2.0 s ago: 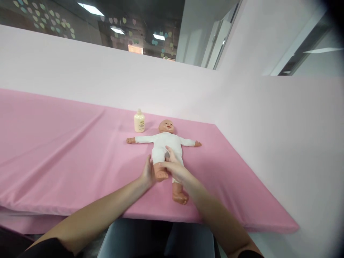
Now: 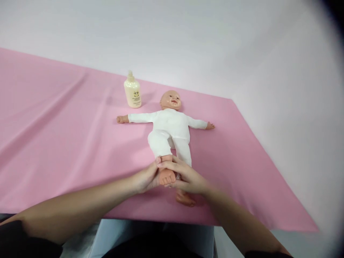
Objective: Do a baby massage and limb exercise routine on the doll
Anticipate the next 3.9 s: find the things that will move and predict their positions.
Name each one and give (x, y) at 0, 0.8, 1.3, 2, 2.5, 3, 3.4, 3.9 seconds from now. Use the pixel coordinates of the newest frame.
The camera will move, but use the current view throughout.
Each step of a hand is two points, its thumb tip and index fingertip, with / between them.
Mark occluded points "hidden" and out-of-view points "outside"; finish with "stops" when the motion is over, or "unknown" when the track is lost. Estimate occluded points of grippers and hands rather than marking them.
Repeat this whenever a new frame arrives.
left hand: (163, 156)/(180, 161) (163, 173)/(175, 188) (160, 163)/(182, 174) (168, 162)/(182, 164) (164, 165)/(180, 164) (161, 160)/(179, 160) (161, 152)/(179, 164) (165, 154)/(181, 166)
right hand: (165, 187)/(155, 167) (162, 197)/(157, 165) (168, 186)/(158, 166) (165, 184)/(164, 154) (167, 186)/(165, 157) (168, 188)/(163, 175) (169, 188)/(160, 184) (168, 197)/(161, 188)

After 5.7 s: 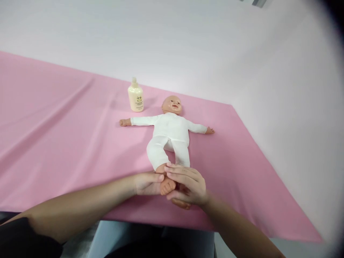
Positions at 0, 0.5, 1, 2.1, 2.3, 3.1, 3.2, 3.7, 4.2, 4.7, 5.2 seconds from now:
right hand: (167, 200)/(166, 175) (179, 174)/(173, 176) (174, 160)/(186, 140) (198, 151)/(191, 147) (200, 175)/(182, 166) (172, 197)/(178, 176) (170, 193)/(175, 180) (172, 209)/(168, 187) (171, 201)/(172, 186) (175, 196)/(166, 197) (175, 207)/(169, 182)

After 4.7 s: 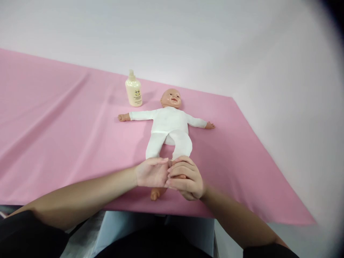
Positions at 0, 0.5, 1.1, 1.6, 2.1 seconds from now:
baby doll in white onesie: (170, 130) (170, 130) (172, 133) (181, 141) (182, 147)
left hand: (169, 159)/(178, 169) (171, 173)/(183, 169) (163, 171)/(184, 186) (140, 139)/(163, 142) (139, 128)/(153, 131)
right hand: (176, 185)/(166, 187) (175, 195)/(169, 173) (171, 201)/(169, 178) (172, 192)/(174, 184) (171, 191)/(170, 182)

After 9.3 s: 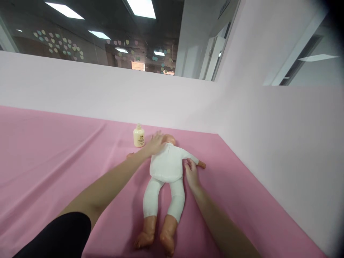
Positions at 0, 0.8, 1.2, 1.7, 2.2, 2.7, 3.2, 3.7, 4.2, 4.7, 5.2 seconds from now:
left hand: (165, 142)/(163, 134) (172, 165)/(175, 155) (168, 163)/(169, 154) (166, 161)/(167, 154) (166, 161)/(165, 152) (164, 161)/(166, 151) (163, 158)/(162, 150) (155, 154)/(155, 153) (157, 155)/(156, 151) (159, 155)/(158, 149) (166, 166)/(168, 157)
right hand: (186, 163)/(187, 158) (168, 158)/(170, 149) (170, 159)/(172, 152) (168, 155)/(167, 145) (168, 156)/(173, 149) (164, 171)/(164, 159) (174, 159)/(177, 152) (180, 157)/(182, 154) (155, 177)/(152, 170) (175, 155)/(174, 151) (168, 169)/(168, 158)

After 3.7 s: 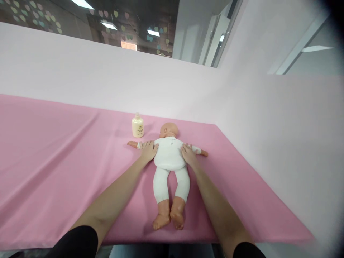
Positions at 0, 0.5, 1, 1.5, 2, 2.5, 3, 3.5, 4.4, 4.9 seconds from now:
left hand: (156, 144)/(155, 143) (158, 145)/(157, 141) (160, 145)/(158, 139) (169, 156)/(169, 147) (172, 168)/(169, 161) unknown
right hand: (182, 147)/(183, 144) (159, 167)/(155, 160) (178, 145)/(175, 141) (170, 158)/(170, 148) (173, 166)/(165, 159) (173, 159)/(172, 160) (174, 157)/(174, 158) (176, 155)/(172, 153) (176, 149)/(172, 147) (177, 149)/(174, 144)

